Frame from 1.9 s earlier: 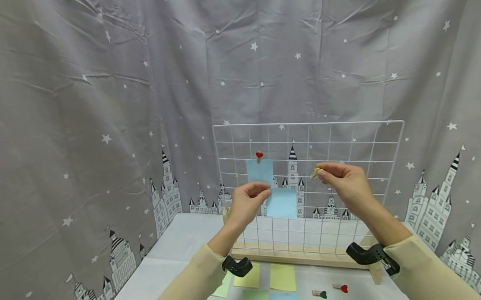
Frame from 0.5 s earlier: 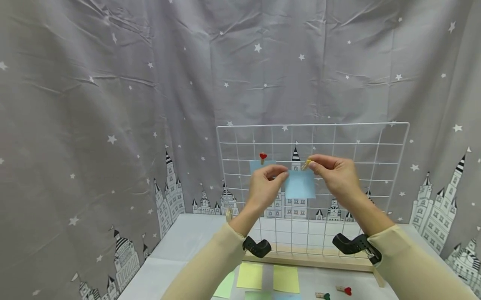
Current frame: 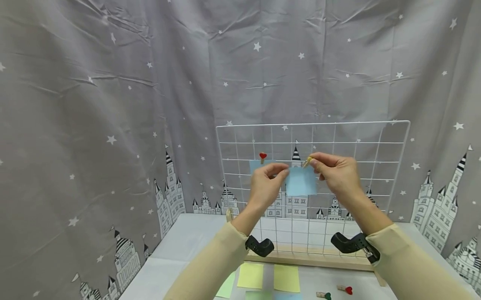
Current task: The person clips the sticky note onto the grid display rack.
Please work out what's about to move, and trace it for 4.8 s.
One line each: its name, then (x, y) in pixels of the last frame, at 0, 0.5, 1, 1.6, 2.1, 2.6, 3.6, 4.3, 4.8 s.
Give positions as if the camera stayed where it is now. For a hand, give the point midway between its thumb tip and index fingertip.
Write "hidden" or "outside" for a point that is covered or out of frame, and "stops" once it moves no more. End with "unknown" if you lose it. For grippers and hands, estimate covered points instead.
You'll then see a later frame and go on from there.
left hand: (280, 169) (280, 167) (279, 164) (281, 161) (281, 161) (279, 162) (279, 172) (262, 181) (250, 192)
right hand: (300, 159) (298, 157) (296, 156) (291, 156) (292, 155) (295, 154) (301, 170) (311, 184) (314, 197)

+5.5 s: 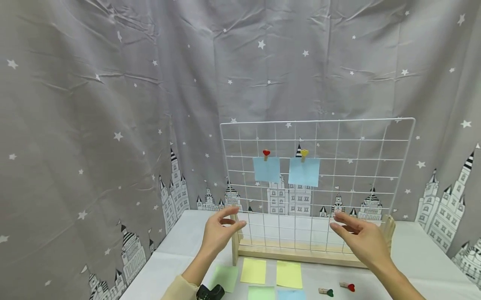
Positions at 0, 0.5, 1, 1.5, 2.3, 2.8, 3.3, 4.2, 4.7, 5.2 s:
left hand: (233, 215) (223, 228) (218, 238) (217, 247) (219, 256) (218, 260) (220, 263) (212, 266) stops
right hand: (323, 217) (330, 230) (339, 241) (349, 258) (354, 276) (356, 284) (353, 296) unknown

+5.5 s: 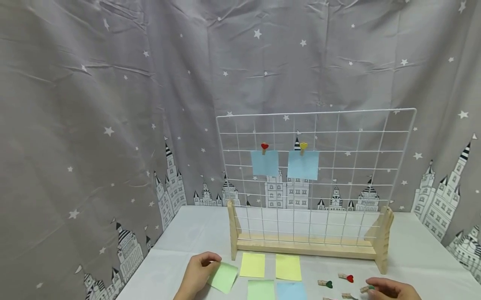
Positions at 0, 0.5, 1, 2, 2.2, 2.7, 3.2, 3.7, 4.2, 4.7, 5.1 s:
green sticky note: (222, 277) (230, 267) (234, 264) (251, 259) (254, 256) (262, 244) (271, 237) (286, 232) (304, 223) (318, 206) (327, 195)
teal heart clothespin: (368, 288) (369, 283) (372, 271) (372, 253) (374, 246) (374, 232) (372, 223) (367, 213) (372, 204) (370, 192) (367, 180)
left hand: (211, 261) (214, 252) (218, 249) (232, 242) (236, 239) (243, 229) (253, 221) (267, 216) (283, 206) (297, 190) (306, 179)
right hand: (354, 284) (354, 279) (360, 265) (358, 246) (361, 239) (365, 228) (362, 219) (357, 210) (364, 199) (363, 189) (359, 178)

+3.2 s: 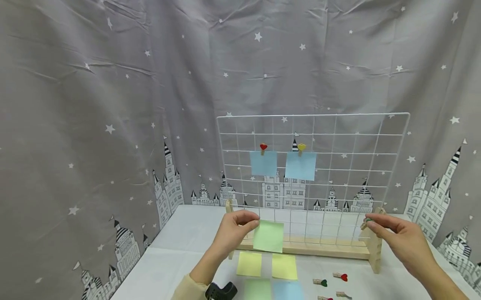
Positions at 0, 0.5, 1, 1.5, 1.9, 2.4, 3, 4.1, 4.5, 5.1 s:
green sticky note: (268, 236) (283, 231) (300, 222) (315, 205) (323, 194) (332, 184) (338, 175) (340, 167) stops
teal heart clothespin: (366, 223) (362, 213) (367, 204) (365, 192) (362, 181) (360, 169) (353, 157) (346, 151) stops
left hand: (251, 220) (264, 215) (281, 206) (295, 189) (304, 179) (311, 170) (317, 161) (319, 153) stops
right hand: (357, 219) (352, 210) (359, 200) (358, 190) (355, 178) (352, 167) (346, 153) (337, 148) stops

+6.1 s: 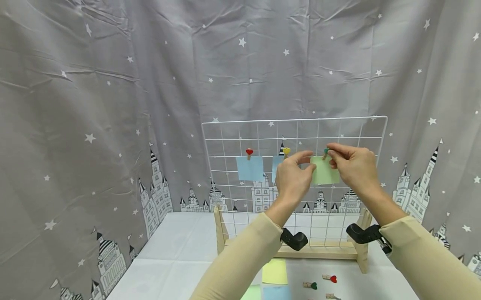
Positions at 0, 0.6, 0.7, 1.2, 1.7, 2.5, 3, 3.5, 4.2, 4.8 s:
left hand: (304, 158) (302, 161) (303, 162) (301, 166) (297, 171) (285, 187) (277, 192) (265, 198) (243, 216) (227, 237)
right hand: (318, 149) (320, 150) (321, 150) (328, 155) (326, 164) (328, 182) (327, 192) (325, 203) (321, 223) (320, 240)

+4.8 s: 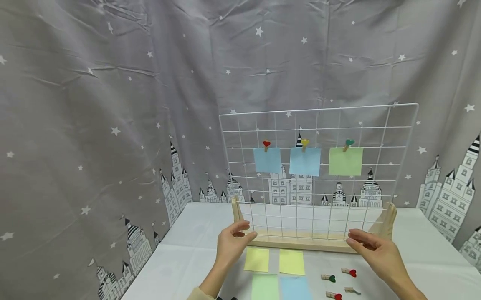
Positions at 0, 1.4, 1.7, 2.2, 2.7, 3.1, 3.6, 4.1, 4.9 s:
yellow sticky note: (257, 259) (257, 259) (257, 259) (260, 252) (261, 250) (259, 247) (258, 246) (256, 244) (249, 246)
red heart clothespin: (349, 272) (349, 272) (349, 272) (348, 269) (348, 270) (347, 271) (347, 267) (345, 263) (338, 256)
left hand: (244, 227) (242, 247) (241, 248) (241, 250) (239, 248) (239, 248) (239, 246) (237, 245) (236, 243)
right hand: (339, 234) (340, 261) (338, 264) (340, 268) (339, 271) (339, 271) (339, 267) (339, 263) (332, 252)

